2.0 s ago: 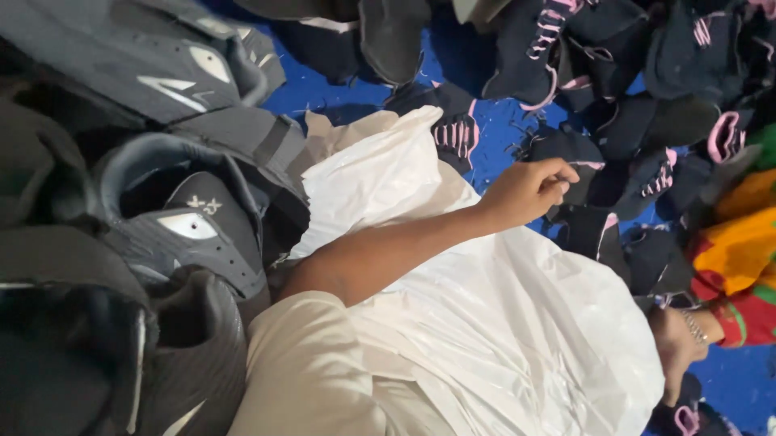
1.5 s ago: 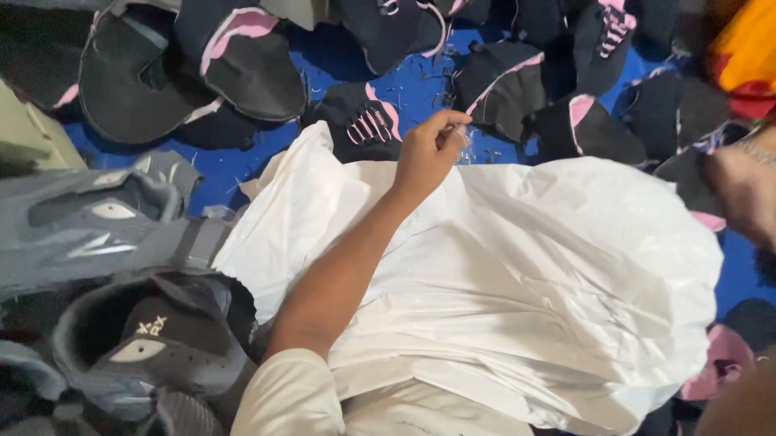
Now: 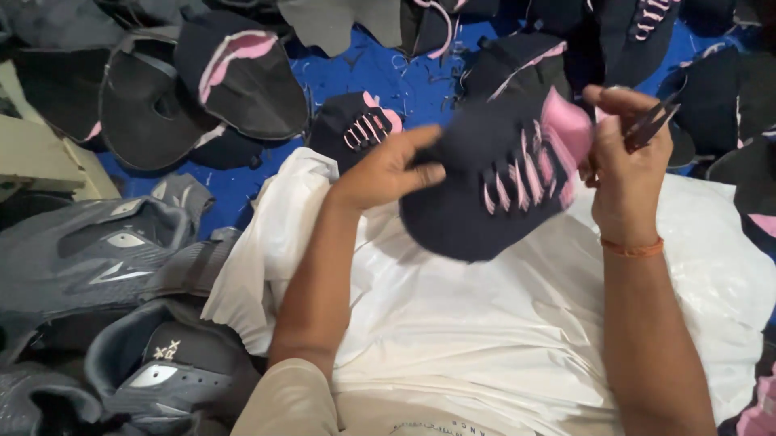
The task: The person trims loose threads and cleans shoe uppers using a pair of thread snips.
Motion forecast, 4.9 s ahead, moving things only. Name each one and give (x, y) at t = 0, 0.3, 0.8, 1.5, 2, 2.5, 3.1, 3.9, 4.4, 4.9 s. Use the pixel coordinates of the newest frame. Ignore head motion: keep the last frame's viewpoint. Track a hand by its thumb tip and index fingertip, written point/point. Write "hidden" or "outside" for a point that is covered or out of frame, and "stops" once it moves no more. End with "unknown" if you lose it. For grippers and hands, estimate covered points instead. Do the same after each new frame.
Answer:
navy shoe upper with pink laces: (491, 179) (446, 225) (448, 140) (497, 144) (514, 121) (523, 118) (524, 119) (467, 163) (447, 140) (496, 140)
red-handled thread snips: (649, 124) (543, 182) (547, 154) (599, 164) (600, 172) (596, 173) (611, 165) (609, 150) (534, 166) (556, 169)
left hand: (442, 163)/(457, 124) (435, 208)/(447, 188) (352, 111)/(417, 94) (442, 172)/(454, 122) (418, 115)/(417, 96) (497, 184)/(504, 179) (467, 156)/(454, 160) (452, 135)/(442, 117) (413, 116)/(407, 89) (447, 136)/(443, 108)
right hand: (619, 111)/(610, 106) (506, 217)/(504, 159) (509, 189)/(518, 140) (571, 192)/(553, 129) (539, 181)/(541, 150) (538, 170)/(548, 147) (555, 168)/(562, 145) (547, 149)/(562, 139) (496, 177)/(489, 168) (505, 177)/(512, 165)

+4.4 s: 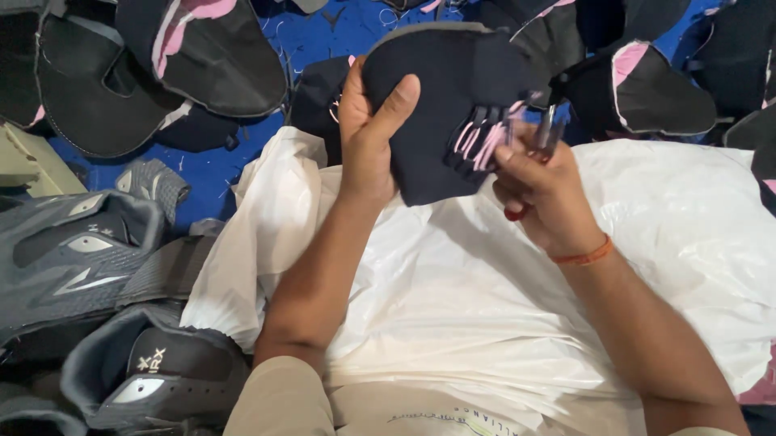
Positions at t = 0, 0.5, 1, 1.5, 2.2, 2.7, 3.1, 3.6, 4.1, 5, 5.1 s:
navy shoe upper with pink laces: (446, 111) (501, 110) (499, 135) (451, 139) (465, 155) (456, 140) (460, 139) (460, 139) (460, 137) (460, 128) (461, 128)
red-handled thread snips: (543, 139) (567, 143) (567, 166) (532, 155) (510, 153) (541, 143) (497, 150) (501, 140) (502, 149) (492, 145) (492, 145)
left hand: (408, 83)/(400, 50) (447, 106)/(444, 74) (497, 201)/(504, 96) (477, 142)/(441, 116) (487, 161)/(459, 136) (480, 146)/(450, 122) (471, 153)/(451, 122) (478, 150)/(450, 122) (480, 146)/(446, 120) (471, 150)/(446, 120) (472, 149)/(446, 120)
right hand: (501, 152)/(492, 141) (510, 152)/(517, 138) (522, 169)/(521, 160) (518, 159)/(543, 133) (498, 166)/(529, 137) (519, 152)/(554, 139) (484, 166)/(512, 143) (497, 156)/(512, 139) (491, 164)/(518, 141) (482, 160)/(507, 137) (483, 158)/(508, 135)

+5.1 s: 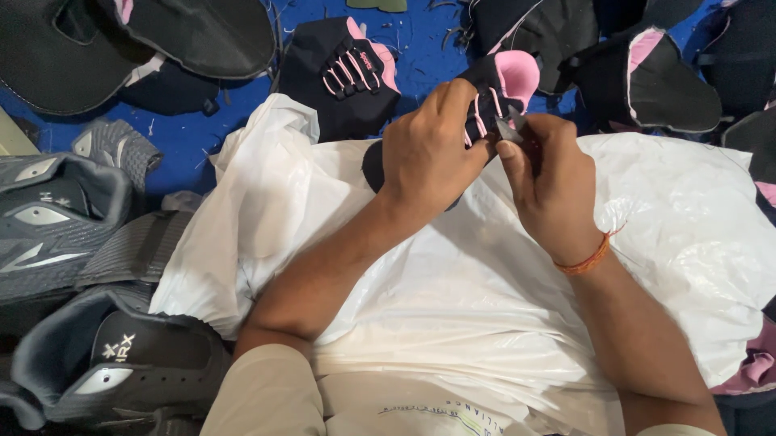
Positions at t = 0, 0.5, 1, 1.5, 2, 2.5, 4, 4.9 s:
navy shoe upper with pink laces: (483, 109) (474, 87) (471, 85) (472, 82) (489, 80) (507, 95) (523, 106) (522, 132)
red-handled thread snips: (513, 131) (515, 142) (502, 138) (518, 124) (531, 140) (535, 156) (582, 141) (585, 151)
left hand: (490, 133)/(469, 99) (483, 129)/(461, 103) (463, 107)/(466, 113) (465, 110)/(464, 105) (481, 98)/(480, 100) (499, 109)/(483, 121) (506, 118)/(485, 128) (534, 181)/(532, 110)
right hand: (502, 144)/(531, 121) (501, 154)/(534, 131) (500, 153)/(520, 142) (511, 143)/(526, 131) (520, 153)/(549, 135) (525, 177)/(549, 150) (576, 154)/(603, 132) (544, 156)/(554, 147)

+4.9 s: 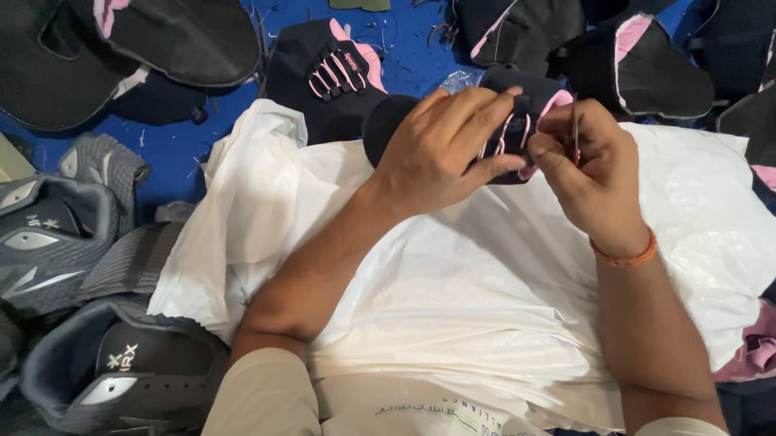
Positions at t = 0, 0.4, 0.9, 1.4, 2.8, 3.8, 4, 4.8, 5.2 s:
navy shoe upper with pink laces: (507, 121) (501, 120) (478, 132) (496, 98) (449, 70) (483, 97) (484, 107) (464, 89) (464, 86)
red-handled thread snips: (575, 136) (590, 134) (613, 121) (663, 82) (550, 129) (533, 171) (531, 181) (528, 170) (521, 163)
left hand: (522, 171)/(512, 98) (514, 143)/(494, 134) (383, 49)/(378, 56) (410, 102)/(432, 60) (457, 101)/(451, 80) (467, 131)/(463, 91) (467, 140)/(469, 86) (451, 115)/(440, 61) (451, 112)/(429, 47)
right hand: (533, 144)/(542, 133) (537, 137)/(552, 135) (559, 118)/(573, 116) (610, 88)/(612, 85) (537, 150)/(571, 120) (521, 183)/(537, 154) (521, 207)/(538, 166) (520, 194)/(549, 158) (513, 187)/(543, 153)

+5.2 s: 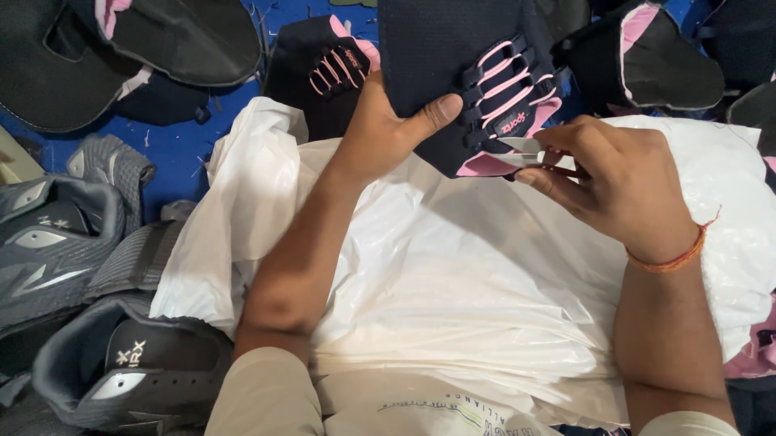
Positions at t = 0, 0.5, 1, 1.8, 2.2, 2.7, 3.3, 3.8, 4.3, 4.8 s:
navy shoe upper with pink laces: (467, 75) (470, 75) (465, 73) (475, 68) (484, 68) (501, 72) (482, 70) (482, 67) stops
red-handled thread snips: (527, 154) (521, 153) (530, 154) (629, 114) (580, 138) (617, 116) (622, 108) (643, 112) (644, 115) (638, 109)
left hand: (454, 103)/(431, 36) (460, 107)/(440, 49) (454, 95)/(433, 43) (446, 103)/(443, 56) (460, 115)/(451, 66) (480, 138)/(482, 84) (430, 83)/(441, 47) stops
right hand: (519, 179)/(550, 143) (517, 176)/(541, 150) (522, 180)/(558, 149) (572, 143)/(619, 106) (548, 152)/(586, 109) (549, 130)/(586, 107) (558, 133)/(587, 112) (573, 133)/(605, 94) (566, 139)/(603, 72) (568, 124)/(583, 97)

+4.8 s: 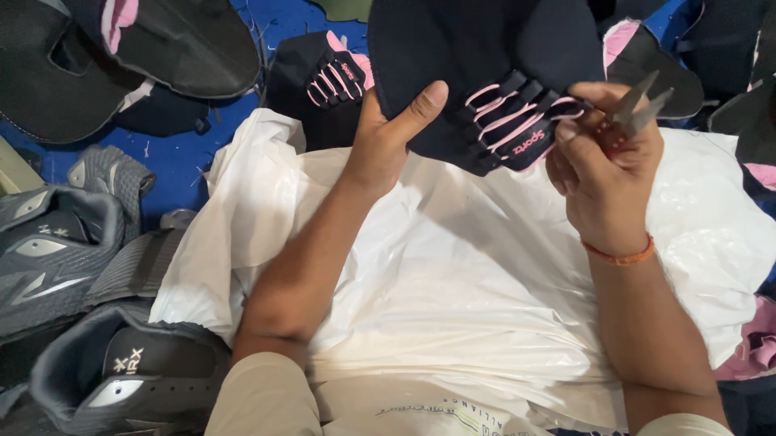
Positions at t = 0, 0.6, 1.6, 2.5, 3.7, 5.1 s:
navy shoe upper with pink laces: (485, 75) (511, 78) (496, 89) (507, 85) (500, 98) (527, 95)
red-handled thread snips: (630, 115) (602, 127) (587, 117) (630, 97) (637, 97) (678, 87)
left hand: (433, 93)/(436, 61) (466, 85)/(437, 48) (488, 135)/(497, 131) (495, 158)/(497, 141) (505, 175)/(520, 164) (522, 192)/(528, 181)
right hand: (564, 130)/(578, 103) (559, 140)/(559, 112) (541, 128)/(541, 100) (572, 112)/(573, 82) (570, 121)/(565, 96) (609, 104)/(602, 81)

